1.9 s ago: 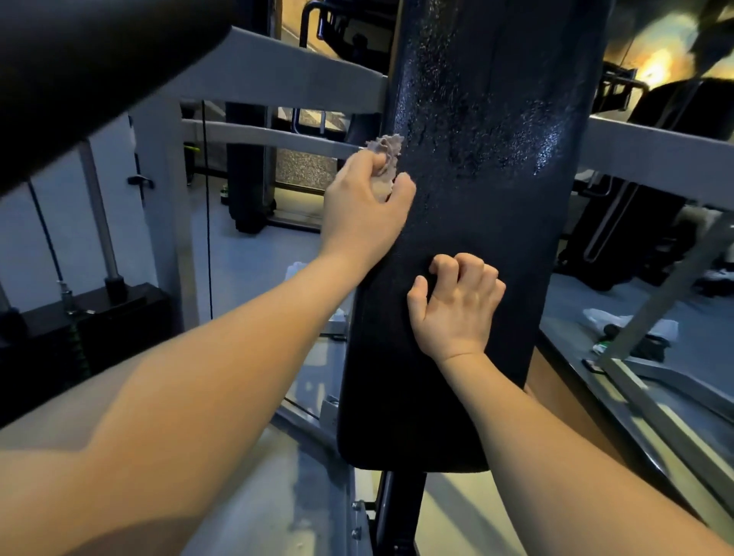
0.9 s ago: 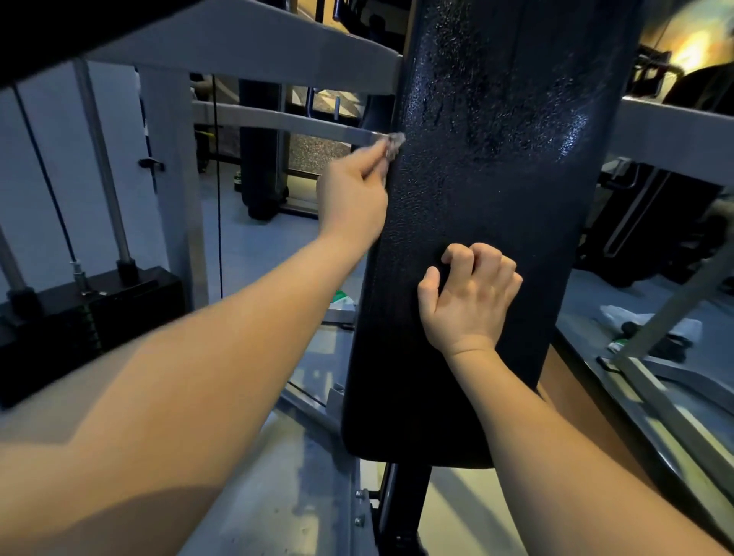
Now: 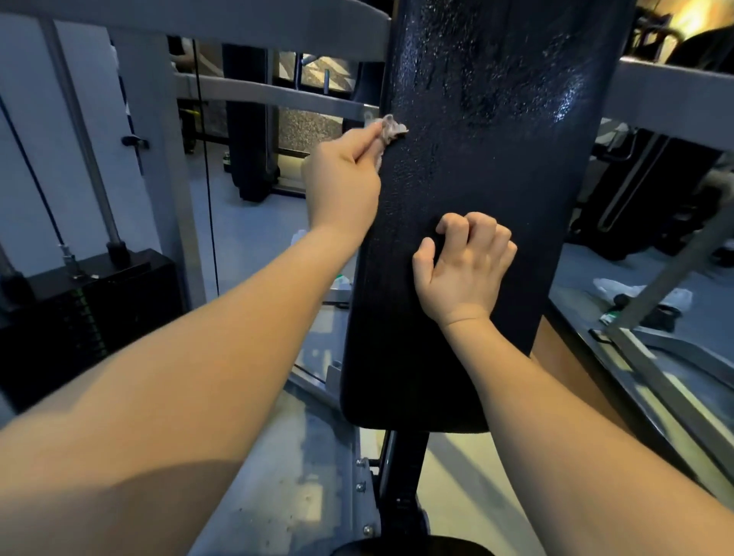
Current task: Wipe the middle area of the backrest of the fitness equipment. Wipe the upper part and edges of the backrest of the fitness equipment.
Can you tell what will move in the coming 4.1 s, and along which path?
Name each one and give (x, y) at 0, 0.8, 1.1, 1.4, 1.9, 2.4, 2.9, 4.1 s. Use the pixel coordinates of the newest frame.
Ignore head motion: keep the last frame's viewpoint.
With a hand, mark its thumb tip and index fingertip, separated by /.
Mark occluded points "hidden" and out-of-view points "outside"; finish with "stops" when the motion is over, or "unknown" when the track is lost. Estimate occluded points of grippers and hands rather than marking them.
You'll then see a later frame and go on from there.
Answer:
crumpled white tissue: (388, 132) (355, 311) (434, 180) (439, 172) (425, 280) (420, 313) (408, 355) (474, 360)
left hand: (377, 142)/(381, 124) (349, 324)/(352, 306) (414, 194)/(426, 200) (428, 204)/(427, 183) (396, 312)/(427, 307) (393, 334)/(416, 329) (380, 378)/(409, 376) (472, 331)/(486, 354)
right hand: (431, 242)/(450, 230) (433, 241)/(449, 230) (446, 266)/(465, 241) (445, 275)/(464, 241) (460, 317)/(475, 267) (464, 326)/(484, 283) (467, 344)/(489, 289) (477, 366)/(487, 327)

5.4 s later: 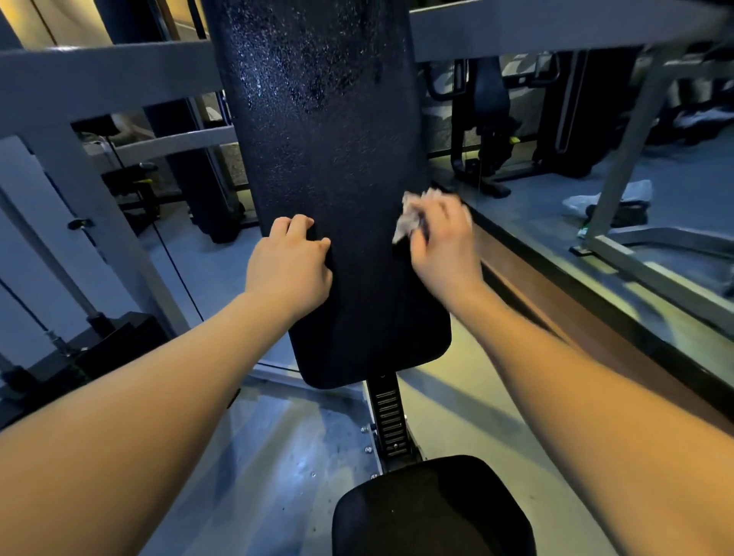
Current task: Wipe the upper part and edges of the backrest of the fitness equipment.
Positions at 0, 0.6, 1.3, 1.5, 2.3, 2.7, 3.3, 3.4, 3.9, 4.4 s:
crumpled white tissue: (412, 214) (432, 168) (422, 87) (434, 183) (391, 26) (375, 22) (335, 8) outside outside outside
left hand: (324, 264)/(321, 240) (376, 247)/(371, 169) (384, 229)/(396, 156) (386, 217)/(399, 155) (241, 39)/outside (215, 19)/outside outside outside outside outside
right hand: (422, 231)/(413, 208) (438, 177)/(428, 165) (428, 82)/(405, 85) (435, 179)/(414, 188) (399, 24)/(399, 29) (385, 13)/(389, 23) (345, 1)/outside outside outside outside

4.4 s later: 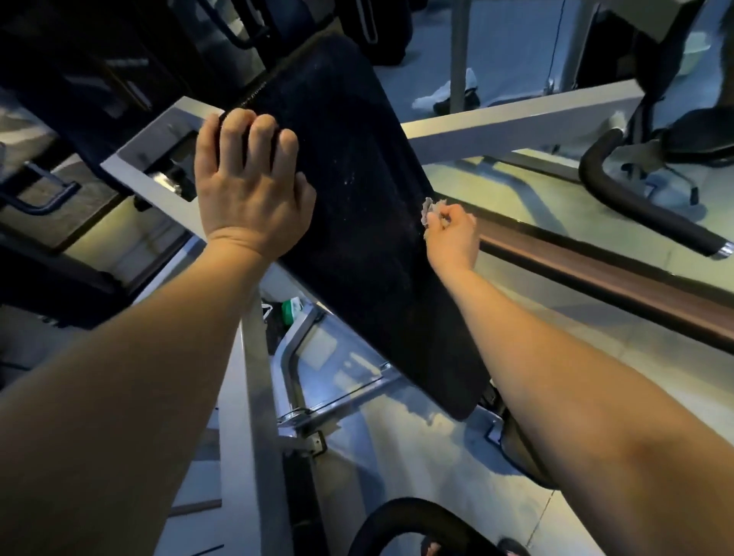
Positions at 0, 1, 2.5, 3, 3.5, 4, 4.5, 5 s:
crumpled white tissue: (431, 211) (437, 229) (430, 214) (427, 215) (414, 205) (428, 234) (430, 246) (424, 258)
right hand: (435, 215)/(431, 217) (444, 234)/(443, 247) (440, 209)/(439, 224) (434, 212)/(435, 225) (431, 190)/(431, 205) (442, 224)/(443, 234) (432, 259)/(434, 238) (425, 263)/(431, 262)

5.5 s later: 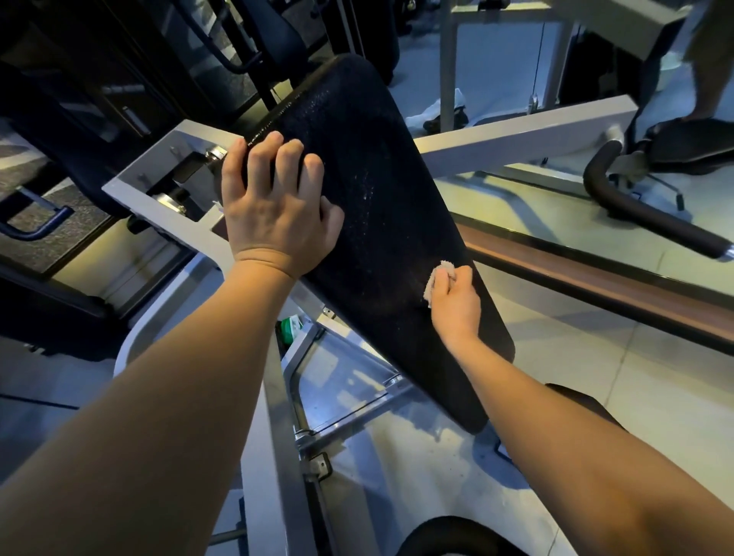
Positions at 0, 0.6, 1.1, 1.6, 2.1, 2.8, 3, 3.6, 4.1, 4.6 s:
crumpled white tissue: (438, 280) hidden hidden (469, 321) (469, 312) (457, 333) (454, 332) (444, 329) (459, 312) (443, 317)
right hand: (449, 271)/(447, 283) (435, 273)/(430, 290) (439, 281)/(434, 297) (483, 317)/(481, 328) (475, 313)/(473, 319) (468, 330)/(468, 338) (457, 299)/(455, 312) (460, 310)/(458, 322) (459, 311)/(464, 317) (454, 311)/(455, 324)

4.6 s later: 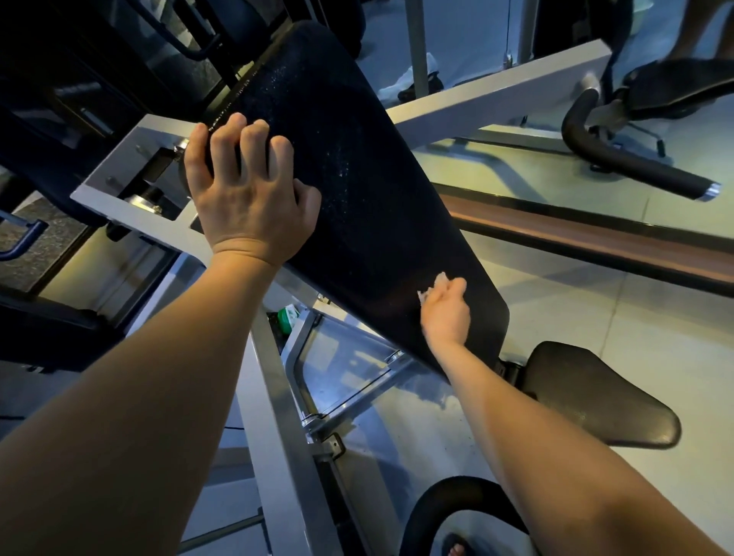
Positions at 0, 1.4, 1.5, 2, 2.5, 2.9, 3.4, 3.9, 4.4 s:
crumpled white tissue: (434, 288) (421, 327) (428, 325) (426, 320) (415, 300) (439, 319) (445, 339) (358, 288) (335, 245)
right hand: (444, 280)/(447, 293) (422, 324)/(434, 330) (426, 327)/(447, 327) (423, 330)/(434, 328) (413, 310)/(417, 309) (445, 315)/(451, 316) (440, 346)/(454, 340) (366, 281)/(364, 290) (334, 262)/(336, 259)

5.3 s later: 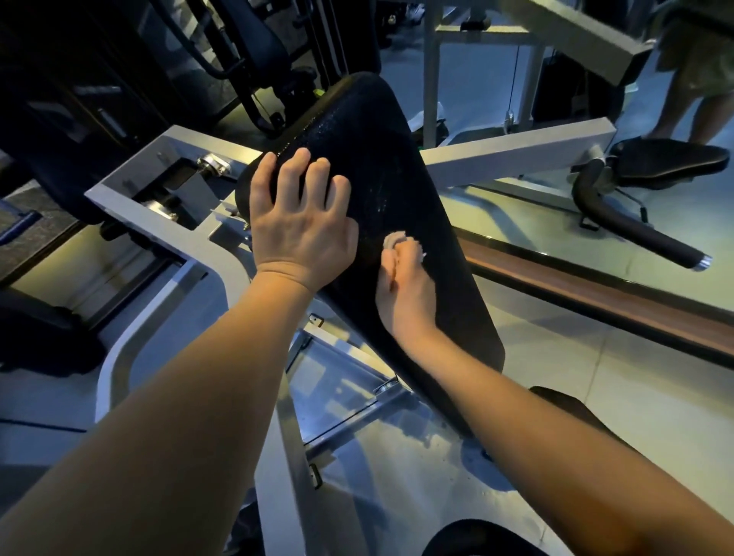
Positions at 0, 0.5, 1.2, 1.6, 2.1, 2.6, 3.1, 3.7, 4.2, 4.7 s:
crumpled white tissue: (399, 242) (395, 226) (413, 172) (397, 149) (414, 132) (418, 149) (403, 102) (368, 62) (352, 62) hidden
right hand: (391, 257)/(397, 256) (384, 233)/(398, 239) (416, 181)/(420, 185) (402, 156)/(408, 160) (427, 126)/(417, 145) (423, 149)/(423, 165) (424, 97)/(419, 112) (378, 51)/(372, 69) (366, 57)/(365, 68) (281, 90)/(298, 96)

